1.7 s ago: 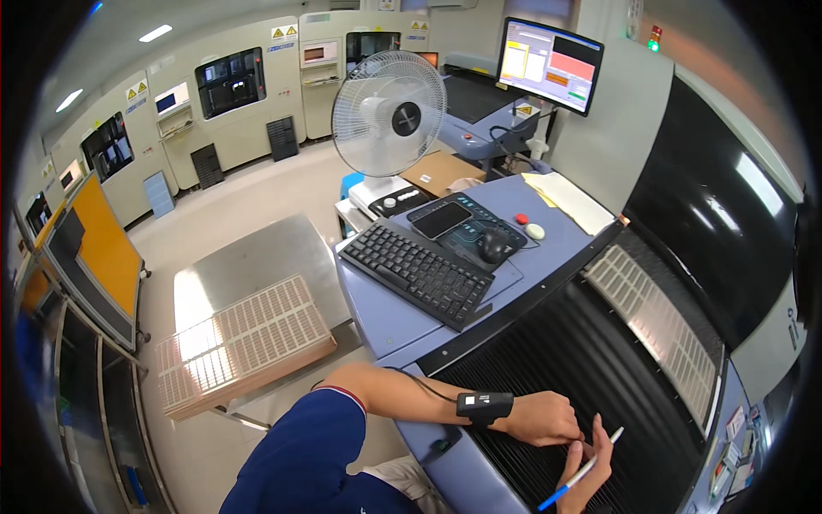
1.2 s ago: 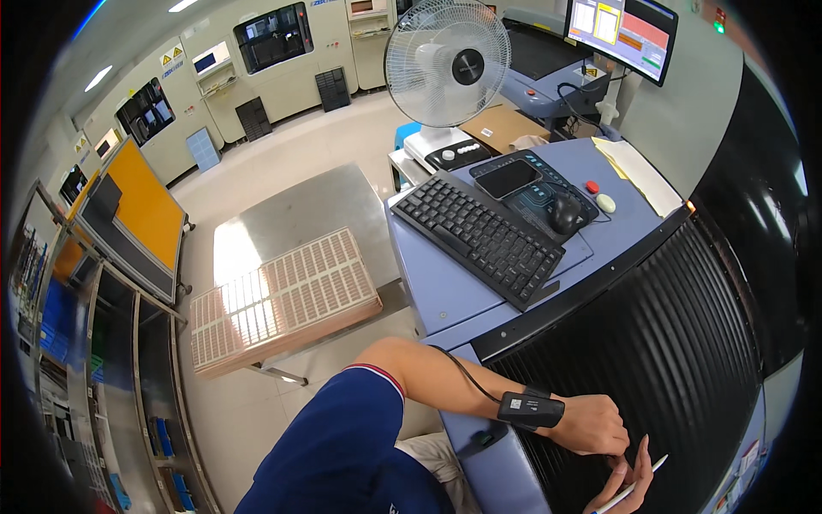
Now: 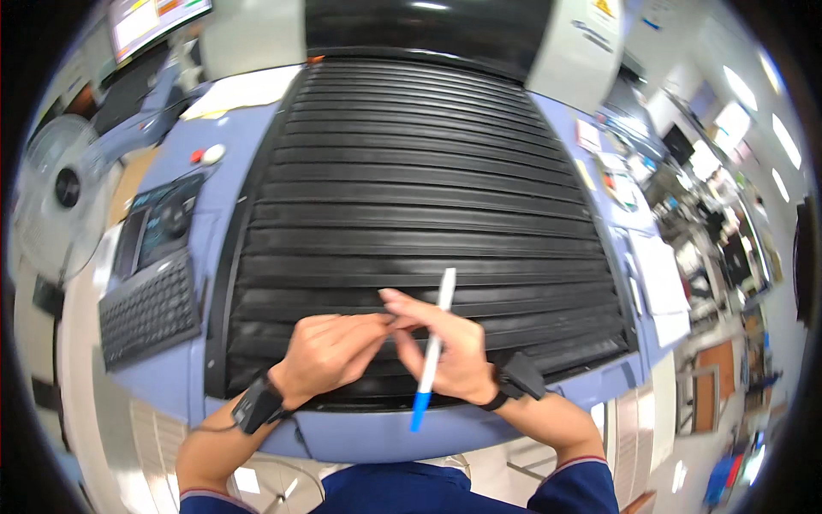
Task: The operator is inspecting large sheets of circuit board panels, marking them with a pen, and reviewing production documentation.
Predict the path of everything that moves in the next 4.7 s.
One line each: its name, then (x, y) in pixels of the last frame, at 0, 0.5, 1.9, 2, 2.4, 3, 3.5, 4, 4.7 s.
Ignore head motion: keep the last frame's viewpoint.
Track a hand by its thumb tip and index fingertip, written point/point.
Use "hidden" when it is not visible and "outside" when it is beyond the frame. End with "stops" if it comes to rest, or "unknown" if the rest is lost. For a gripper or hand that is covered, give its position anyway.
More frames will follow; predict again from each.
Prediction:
white pen with blue cap: (433, 351) (401, 347) (413, 348) (418, 349) (429, 351) (421, 354) stops
left hand: (379, 338)/(384, 327) (349, 330)/(356, 322) (368, 327)/(376, 315) (370, 330)/(379, 316) (381, 332)/(385, 321) (376, 337)/(379, 328) stops
right hand: (403, 336)/(395, 299) (381, 331)/(378, 301) (389, 334)/(379, 309) (393, 335)/(382, 309) (401, 329)/(395, 307) (397, 333)/(389, 306) (397, 331)/(386, 308) (396, 334)/(387, 309) (395, 334)/(388, 317)

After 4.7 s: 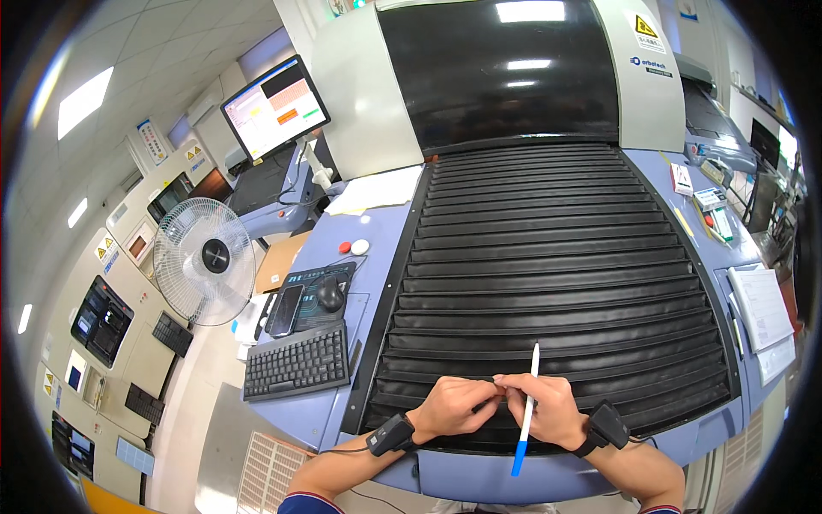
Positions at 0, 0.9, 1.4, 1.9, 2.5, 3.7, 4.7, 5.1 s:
white pen with blue cap: (528, 410) (593, 354) (588, 323) (619, 302) (660, 271) (563, 373) (506, 396) (514, 408)
copper circuit board panel: hidden (536, 231) (527, 288) (628, 142) (529, 264) (545, 290) (549, 247) (549, 247)
left hand: (495, 400)/(498, 393) (456, 339)/(450, 336) (431, 319)/(411, 299) (458, 327)/(442, 293) (481, 331)/(447, 292) (422, 348)/(407, 331) (471, 355)/(476, 337) (478, 382)/(487, 368)
right hand: (509, 393)/(503, 378) (583, 323)/(580, 306) (570, 322)/(581, 293) (676, 137)/(671, 126) (619, 268)/(601, 274) (541, 366)/(566, 346) (485, 384)/(482, 362) (493, 391)/(492, 379)

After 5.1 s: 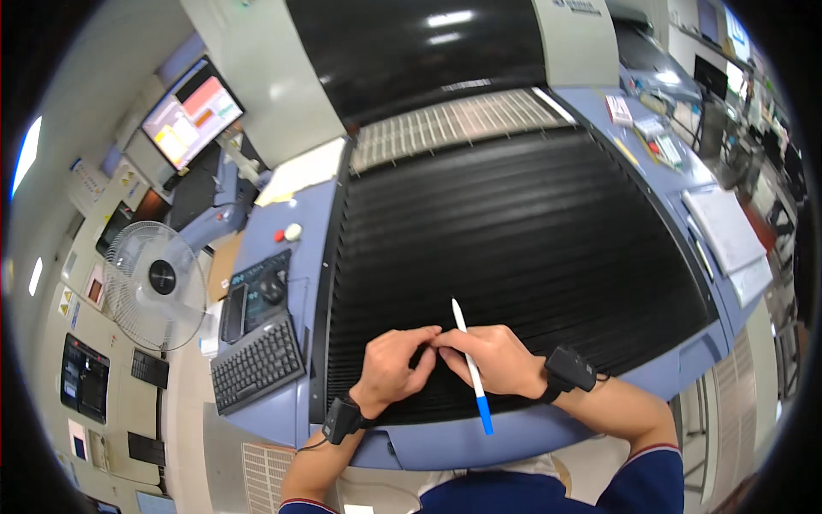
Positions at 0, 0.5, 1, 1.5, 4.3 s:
left hand: (431, 347)/(435, 331) (430, 356)/(437, 345) stops

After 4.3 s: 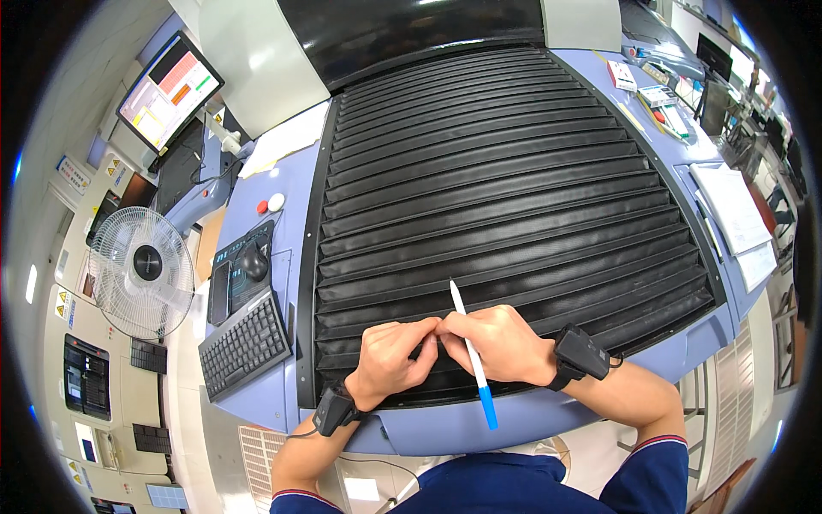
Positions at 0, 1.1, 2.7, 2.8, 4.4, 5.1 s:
white pen with blue cap: (474, 356) hidden (503, 307) (505, 303) (700, 386) (576, 361)
copper circuit board panel: hidden hidden (471, 127) (471, 127) (304, 354) (362, 415)
left hand: (432, 335)/(436, 321) (432, 336)/(436, 321) (367, 281)/(358, 281) (362, 279)/(354, 277) (349, 460)/(340, 438) (251, 507)/(234, 483)

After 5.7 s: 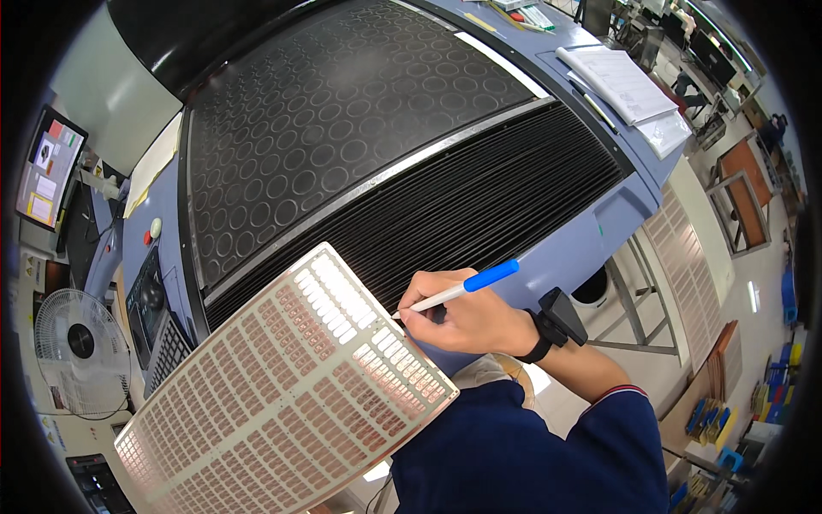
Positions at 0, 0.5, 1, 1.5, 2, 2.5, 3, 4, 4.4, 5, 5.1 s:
white pen with blue cap: (456, 290) (462, 285) (462, 287) (471, 283) (511, 264) (505, 263) (506, 262) (505, 260) (703, 283) (656, 289) (652, 288)
copper circuit board panel: hidden hidden (287, 392) (275, 405) outside outside (276, 511) outside (239, 511) stops
right hand: (408, 318)/(410, 314) (412, 320)/(418, 317) (412, 324)/(418, 321) (416, 312)/(419, 310) (461, 276)/(466, 278) (457, 277)/(461, 280) (459, 275)/(462, 278) (460, 271)/(463, 274) (678, 233)/(672, 216) (648, 283)/(666, 279) (647, 283)/(664, 279)

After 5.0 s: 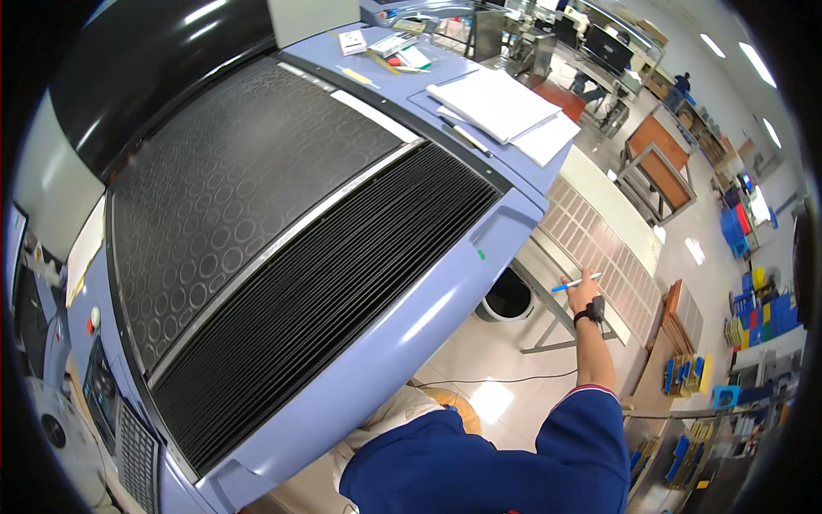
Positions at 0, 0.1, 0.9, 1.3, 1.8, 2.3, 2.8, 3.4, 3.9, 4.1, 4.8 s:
white pen with blue cap: (575, 283) (571, 283) (595, 341) (671, 353) (640, 367) (423, 407) (288, 195) (258, 290) (267, 302) (263, 300) (263, 283)
copper circuit board panel: (601, 257) (595, 255) (576, 281) (645, 279) (563, 116) (438, 87) (210, 207) (203, 229) (201, 239) (201, 238) (187, 219)
left hand: (242, 511)/outside (242, 513)/outside (196, 499)/(194, 486) outside/(190, 494) (208, 513)/(189, 490) (209, 508)/(193, 488) (213, 506)/(201, 487) (217, 510)/(205, 490) (212, 511)/(203, 494) (186, 503)/(178, 494) (221, 502)/(213, 492)
right hand: (566, 279)/(584, 269) (564, 280)/(582, 271) (599, 319)/(583, 316) (662, 317)/(663, 316) (646, 297)/(646, 276) (338, 331)/(320, 316) (236, 202)/(238, 202) (236, 291)/(235, 252) (241, 322)/(243, 267) (240, 319)/(244, 272) (234, 278)/(226, 257)

